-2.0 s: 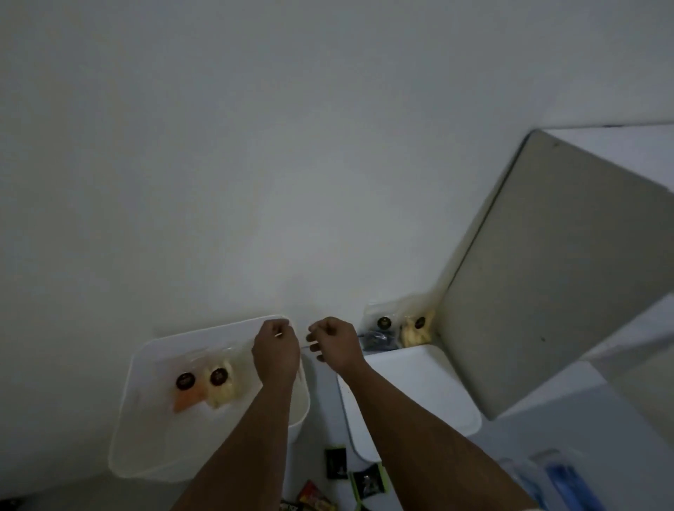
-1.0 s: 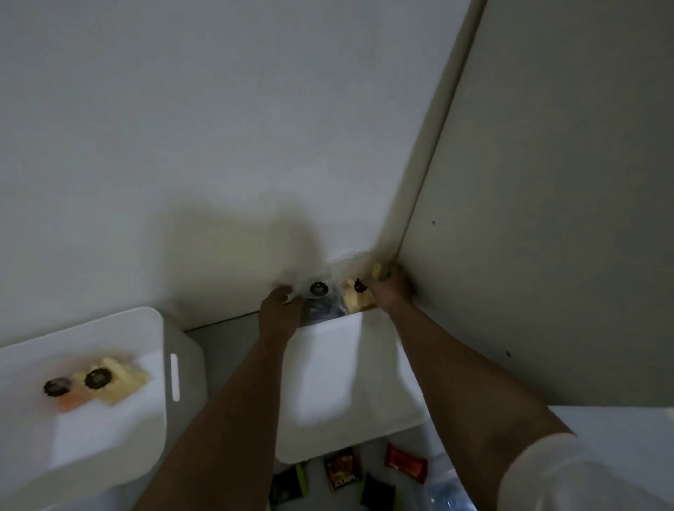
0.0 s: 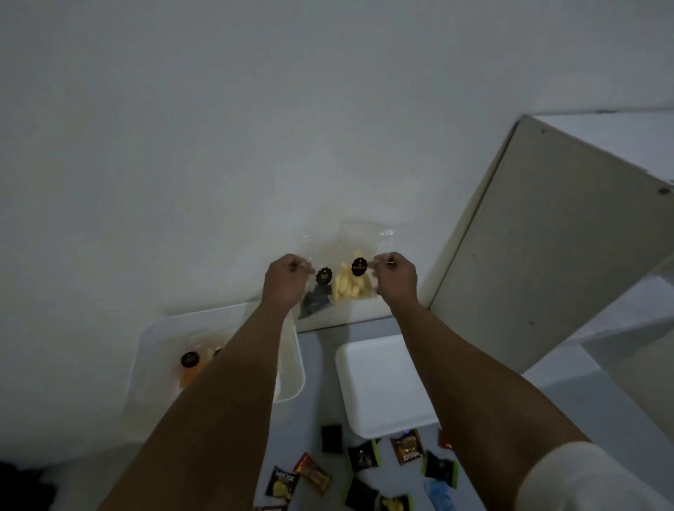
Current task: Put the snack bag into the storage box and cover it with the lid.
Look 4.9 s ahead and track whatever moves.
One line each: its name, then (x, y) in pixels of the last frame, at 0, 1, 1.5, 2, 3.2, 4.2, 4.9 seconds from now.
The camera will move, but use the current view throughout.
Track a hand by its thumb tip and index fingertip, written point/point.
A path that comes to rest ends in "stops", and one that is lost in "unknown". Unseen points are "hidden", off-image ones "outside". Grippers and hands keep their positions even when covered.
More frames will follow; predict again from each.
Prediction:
clear bag of dark snacks: (318, 289) (227, 372) (227, 369) (219, 365) stops
clear bag of yellow snacks: (353, 274) (248, 361) (258, 375) stops
clear tub of blue and red packets: (563, 475) (563, 475) (563, 475) (563, 475) (580, 485) (535, 497) (425, 387)
clear tub of light blue packets: (505, 470) (505, 470) (505, 470) hidden (520, 501) outside (435, 419)
left hand: (303, 268)/(309, 272) (207, 355)/(216, 357) (201, 355)/(180, 349) (378, 347)/(377, 342) (511, 507)/(502, 509) (535, 498)/outside (438, 398)/(427, 415)
right hand: (380, 267)/(373, 264) (269, 343)/(273, 335) (272, 337)/(274, 321) (439, 367)/(431, 356) (622, 478)/(617, 478) (567, 498)/(555, 491) (457, 373)/(441, 364)

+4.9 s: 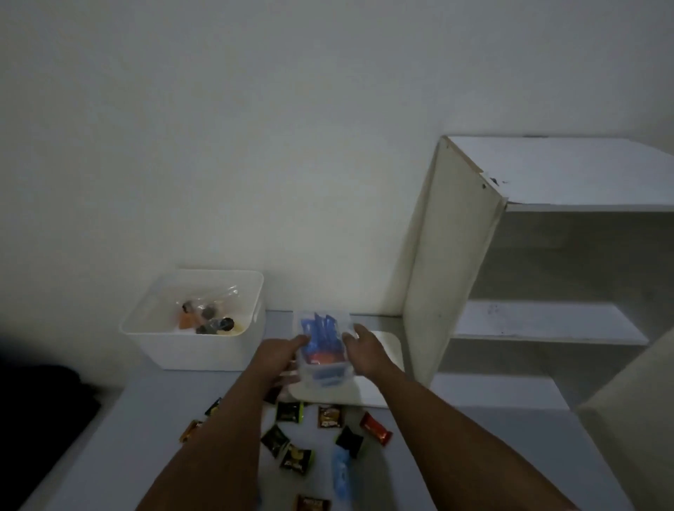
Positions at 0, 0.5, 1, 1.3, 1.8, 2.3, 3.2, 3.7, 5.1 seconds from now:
clear tub of blue and red packets: (322, 342) (215, 292) (215, 307) (224, 313) (229, 317) (225, 315) (229, 320) stops
clear tub of light blue packets: (324, 370) (208, 317) (203, 324) (213, 327) hidden hidden hidden hidden hidden
white box lid: (356, 379) (356, 379) (356, 379) (356, 379) (356, 379) (356, 379) (356, 379) (348, 363) (340, 341)
left hand: (312, 340)/(307, 356) (191, 270)/(192, 292) (197, 290)/(191, 305) (207, 311)/(193, 315) (209, 329)/(209, 325) (203, 308)/(201, 311) (289, 367)/(287, 361) (303, 382)/(295, 375) (290, 507)/(273, 435)
right hand: (345, 333)/(344, 330) (231, 278)/(238, 276) (211, 297)/(219, 300) (196, 311)/(227, 299) (206, 322)/(232, 301) (206, 311)/(226, 300) (361, 394)/(368, 393) (390, 392)/(391, 397) (330, 489)/(349, 410)

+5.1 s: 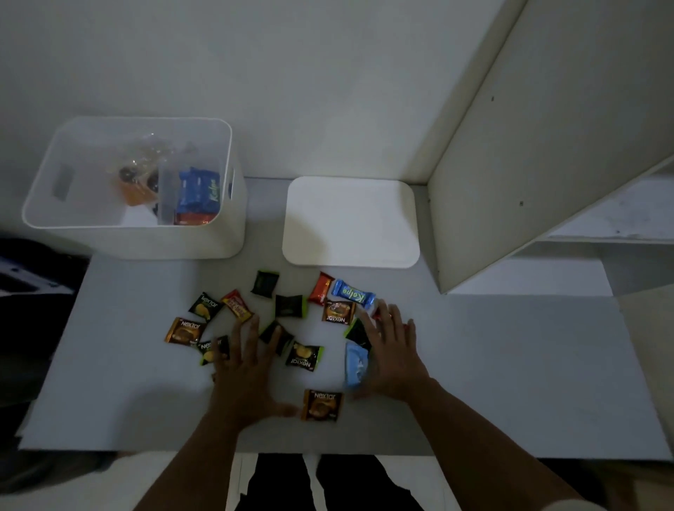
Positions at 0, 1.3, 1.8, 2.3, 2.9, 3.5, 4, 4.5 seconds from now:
handful of black, green and blue snack packets: (282, 346) (296, 316) (283, 285) (70, 119) (124, 212) stops
handful of light blue and dark snack packets: (358, 348) (326, 316) (332, 280) (131, 135) hidden hidden hidden hidden
handful of black, yellow and brown snack packets: (205, 308) (205, 308) (205, 308) (205, 308) (205, 308) (211, 307) (216, 306) (271, 287)
handful of red, blue and brown snack packets: (332, 290) (332, 290) (332, 290) (332, 290) (332, 290) (332, 290) (332, 290) (318, 276)
left hand: (303, 414)/(275, 335) (302, 329)/(294, 304) (289, 302)/(280, 277) (65, 131)/(54, 124) (97, 175)/(96, 180) (200, 308)/(191, 268) (258, 381)/(226, 313) (283, 339)/(265, 269)
right hand: (346, 394)/(365, 310) (311, 325)/(317, 301) (315, 289)/(330, 283) (99, 147)/(129, 154) (105, 163)/(121, 149) (317, 288)/(333, 278) (298, 363)/(349, 309) (291, 308)/(310, 270)

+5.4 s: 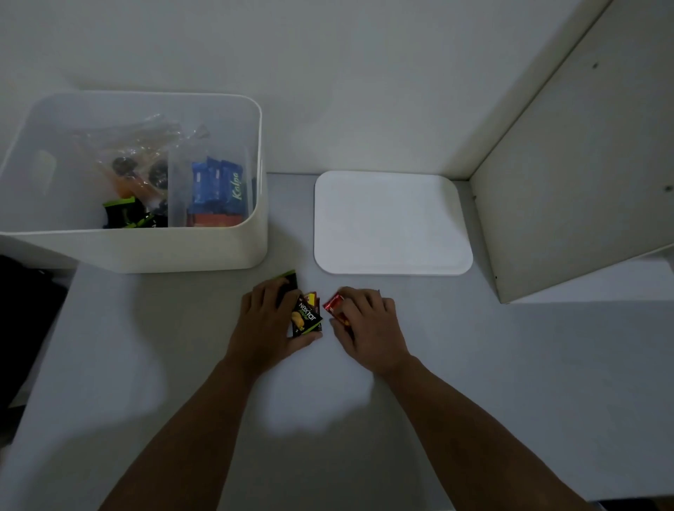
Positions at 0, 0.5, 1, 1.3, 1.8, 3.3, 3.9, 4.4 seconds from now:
handful of black, yellow and brown snack packets: (301, 314) (310, 313) (280, 303) (280, 353) (295, 351) (94, 145) (130, 212) (130, 212)
handful of red, blue and brown snack packets: (338, 306) (340, 322) (355, 329) (350, 337) (347, 351) (102, 110) hidden hidden
left hand: (318, 333)/(296, 298) (308, 333)/(306, 304) (285, 325)/(275, 295) (270, 387)/(271, 345) (293, 372)/(285, 343) (80, 147)/(61, 133) (95, 158)/(100, 139) (321, 143)/(318, 135)
right hand: (335, 318)/(342, 308) (332, 328)/(342, 314) (339, 336)/(356, 326) (336, 343)/(353, 335) (334, 357)/(349, 350) (68, 120)/(86, 118) (144, 130)/(126, 124) (383, 137)/(370, 140)

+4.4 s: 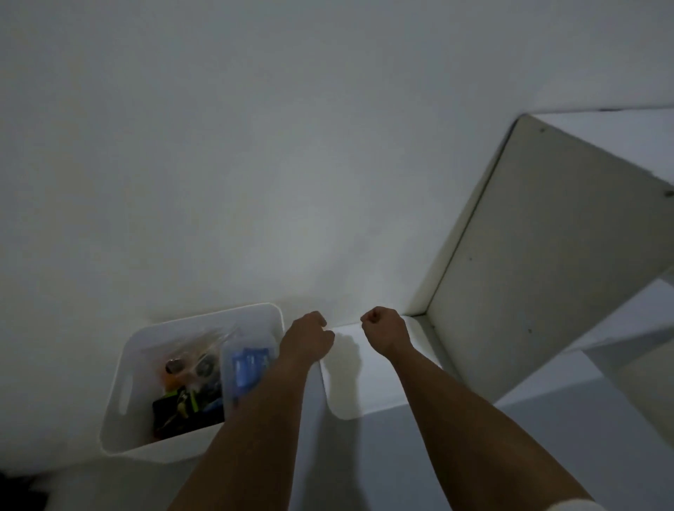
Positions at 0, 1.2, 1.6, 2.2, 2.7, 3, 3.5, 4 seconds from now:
white box lid: (374, 369) (394, 381) (403, 361) (325, 329) (190, 356) (192, 375) (198, 373) (202, 371)
left hand: (330, 333)/(325, 325) (354, 384)/(345, 392) (351, 361)/(350, 372) (241, 317)/(247, 333) (92, 348)/(102, 366) (108, 382)/(108, 385) (113, 394)/(112, 386) (117, 389)/(107, 366)
right hand: (368, 323)/(360, 325) (450, 377)/(443, 370) (468, 362)/(458, 354) (412, 336)/(410, 333) (286, 345)/(283, 337) (279, 362)/(280, 356) (282, 363)/(285, 356) (285, 368)/(289, 350)

